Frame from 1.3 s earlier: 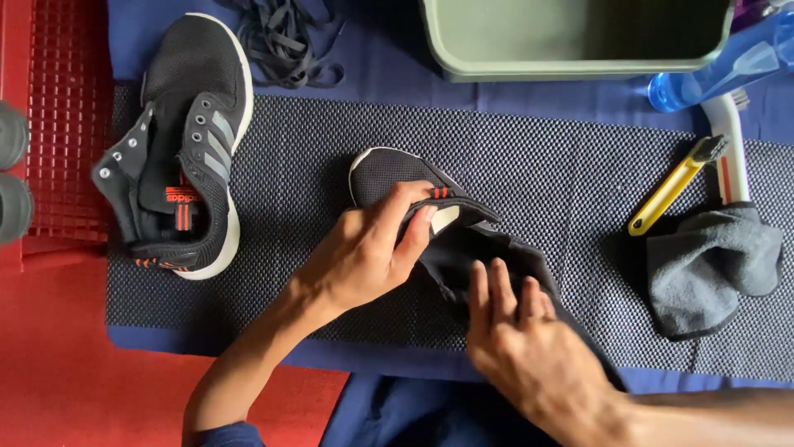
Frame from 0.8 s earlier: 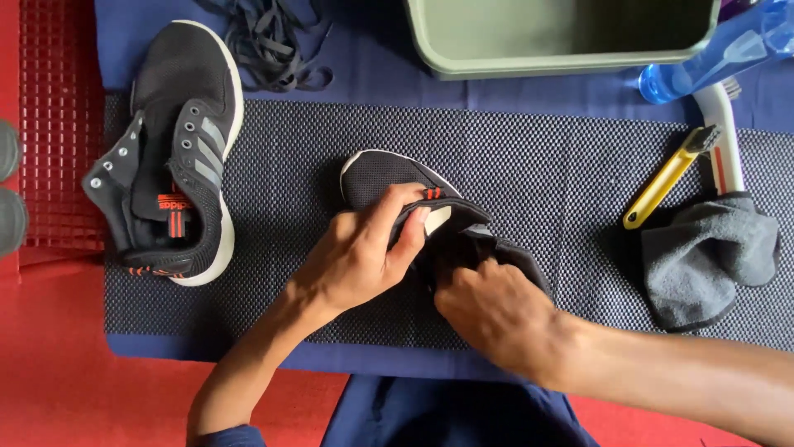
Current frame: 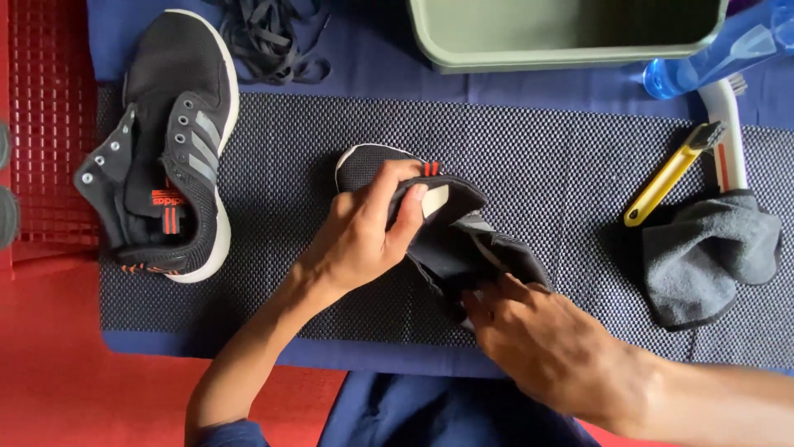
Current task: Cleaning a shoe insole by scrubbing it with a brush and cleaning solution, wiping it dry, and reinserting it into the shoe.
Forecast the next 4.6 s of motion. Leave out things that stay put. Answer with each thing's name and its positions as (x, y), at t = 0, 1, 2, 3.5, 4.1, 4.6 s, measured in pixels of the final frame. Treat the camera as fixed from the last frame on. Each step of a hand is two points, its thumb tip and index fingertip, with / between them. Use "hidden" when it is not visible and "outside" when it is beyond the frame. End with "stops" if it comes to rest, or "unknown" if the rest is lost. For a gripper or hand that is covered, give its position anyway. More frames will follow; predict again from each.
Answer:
black sneaker with grey stripes: (447, 236) (449, 234) (482, 173) (477, 181) stops
black shoe insole: (462, 263) (460, 259) (523, 179) (487, 194) hidden hidden
left hand: (419, 196)/(423, 171) (410, 182)/(409, 172) (435, 182)/(413, 143) (460, 195)/(462, 107) (457, 200)/(486, 145) (455, 192)/(490, 148)
right hand: (495, 325)/(465, 293) (490, 291)/(481, 298) (608, 202)/(593, 191) (541, 189)/(513, 159) (559, 211)/(551, 198) (548, 206)/(532, 184)

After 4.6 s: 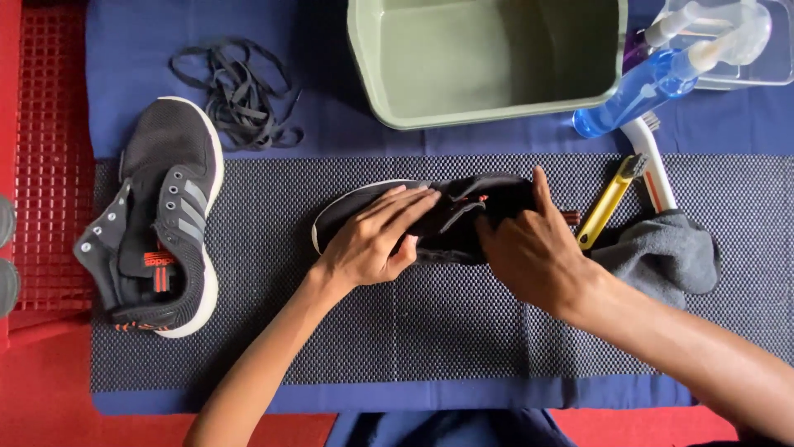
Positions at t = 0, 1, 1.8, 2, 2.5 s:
black sneaker with grey stripes: (440, 222) (438, 219) (372, 239) (284, 229) (219, 253)
left hand: (415, 232)/(440, 192) (446, 267)/(446, 188) (339, 249)/(384, 218) (234, 238)/(263, 230) (181, 278)/(210, 256)
right hand: (502, 236)/(488, 218) (522, 256)/(530, 204) (403, 355)/(429, 296) (300, 338)/(332, 264) (287, 221)/(261, 193)

